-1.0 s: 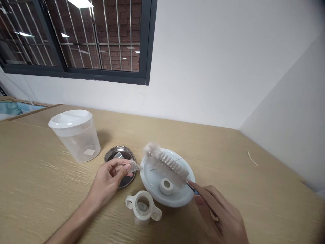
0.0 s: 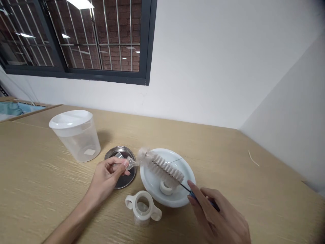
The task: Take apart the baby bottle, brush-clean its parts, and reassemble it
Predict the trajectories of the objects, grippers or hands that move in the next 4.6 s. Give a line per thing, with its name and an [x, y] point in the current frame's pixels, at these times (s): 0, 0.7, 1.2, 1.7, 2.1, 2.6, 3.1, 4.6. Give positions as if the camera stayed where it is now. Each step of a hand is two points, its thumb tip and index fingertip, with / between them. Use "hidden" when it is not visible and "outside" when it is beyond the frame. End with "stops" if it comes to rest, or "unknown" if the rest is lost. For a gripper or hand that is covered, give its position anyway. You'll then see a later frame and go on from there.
bottle brush with blue handle: [175, 178] [178, 173] [181, 172] [181, 171] [182, 172] [198, 165] [191, 169] [184, 147]
left hand: [132, 162]/[128, 165] [131, 159]/[126, 156] [130, 160]/[127, 154] [130, 159]/[128, 154] [129, 160]/[128, 151] [128, 162]/[128, 153] [130, 163]/[128, 149] unknown
right hand: [193, 197]/[188, 183] [195, 195]/[191, 180] [197, 194]/[192, 179] [197, 194]/[192, 179] [196, 193]/[193, 180] [203, 187]/[206, 183] [199, 186]/[202, 185] [149, 189]/[152, 172]

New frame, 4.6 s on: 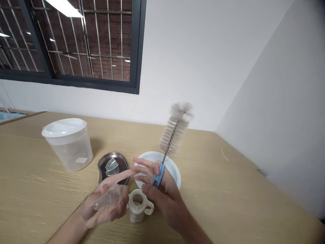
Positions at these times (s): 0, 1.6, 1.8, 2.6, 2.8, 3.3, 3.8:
bottle brush with blue handle: [169, 146] hidden [214, 150] [199, 153] [183, 155] [158, 168] [162, 165]
clear silicone bottle nipple: hidden [109, 174] [116, 167] [122, 159] [122, 160] [125, 164] [125, 163]

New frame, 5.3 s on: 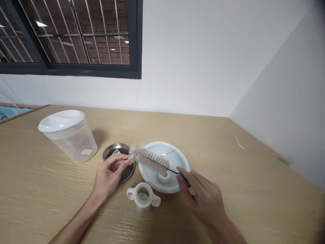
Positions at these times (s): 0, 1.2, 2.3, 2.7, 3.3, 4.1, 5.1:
bottle brush with blue handle: [162, 166] [172, 160] [173, 158] [175, 157] [175, 159] [183, 151] [194, 145]
clear silicone bottle nipple: [131, 159] [129, 154] [129, 158] [125, 153] [106, 149] [113, 155] [113, 155]
white screw collar ring: [164, 176] [164, 176] [164, 176] [164, 176] [164, 176] [164, 176] [163, 170]
left hand: [132, 161]/[130, 158] [128, 161]/[126, 149] [130, 163]/[124, 159] [125, 158]/[120, 151] [110, 150]/[107, 145] [105, 146]/[106, 152] [166, 180]/[164, 166]
right hand: [180, 177]/[178, 170] [188, 172]/[186, 166] [188, 171]/[186, 166] [190, 170]/[188, 166] [190, 170]/[188, 167] [199, 166]/[195, 164] [212, 161]/[204, 161]

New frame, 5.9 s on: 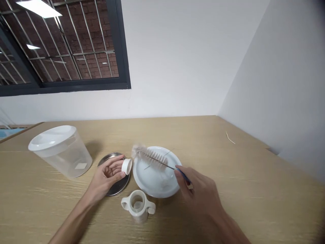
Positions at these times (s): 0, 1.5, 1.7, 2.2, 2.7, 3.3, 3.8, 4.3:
white screw collar ring: [127, 166] [116, 163] [117, 164] [120, 167] [121, 168] [122, 167] [120, 167] [120, 169]
left hand: [126, 172]/[124, 156] [114, 163]/[113, 165] [116, 165]/[113, 162] [121, 172]/[119, 157] [123, 177]/[121, 159] [123, 175]/[121, 161] [122, 174]/[119, 156] [124, 177]/[120, 162]

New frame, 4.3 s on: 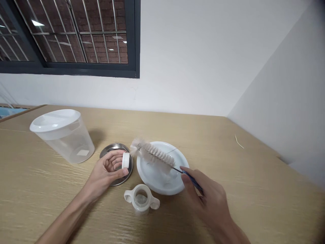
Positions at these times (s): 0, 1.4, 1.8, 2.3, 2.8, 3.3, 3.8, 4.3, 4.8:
bottle brush with blue handle: [167, 163] [166, 164] [167, 163] [164, 166] [168, 161] [172, 158] [170, 162] stops
left hand: [129, 169]/[125, 153] [129, 173]/[121, 152] [126, 168]/[120, 151] [122, 163]/[119, 152] [123, 164]/[123, 149] [127, 169]/[127, 153] [127, 168]/[126, 152] [125, 169]/[122, 153] [126, 170]/[121, 152]

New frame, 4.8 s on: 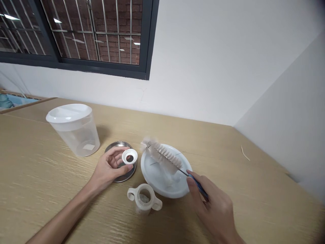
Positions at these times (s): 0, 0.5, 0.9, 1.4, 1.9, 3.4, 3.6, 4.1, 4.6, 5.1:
bottle brush with blue handle: [175, 165] [171, 165] [173, 165] [168, 165] [170, 165] [178, 160] [181, 159] [186, 158] [185, 158] [197, 152]
white screw collar ring: [129, 157] [133, 158] [132, 156] [133, 157] [132, 157] [111, 138] [112, 138] [122, 141] [124, 146] hidden
left hand: [132, 168]/[128, 150] [134, 169]/[130, 153] [134, 166]/[131, 151] [130, 163]/[131, 151] [126, 156]/[134, 151] [110, 140]/[109, 133] [112, 141]/[110, 136] [126, 144]/[119, 142] [127, 147]/[121, 147] [143, 138]/[134, 148]
right hand: [191, 179]/[187, 175] [186, 180]/[185, 173] [190, 180]/[187, 174] [187, 181]/[184, 173] [187, 181]/[186, 172] [194, 175]/[190, 171] [198, 176]/[194, 170] [205, 175]/[199, 170] [205, 176]/[199, 172] [215, 170]/[206, 168]

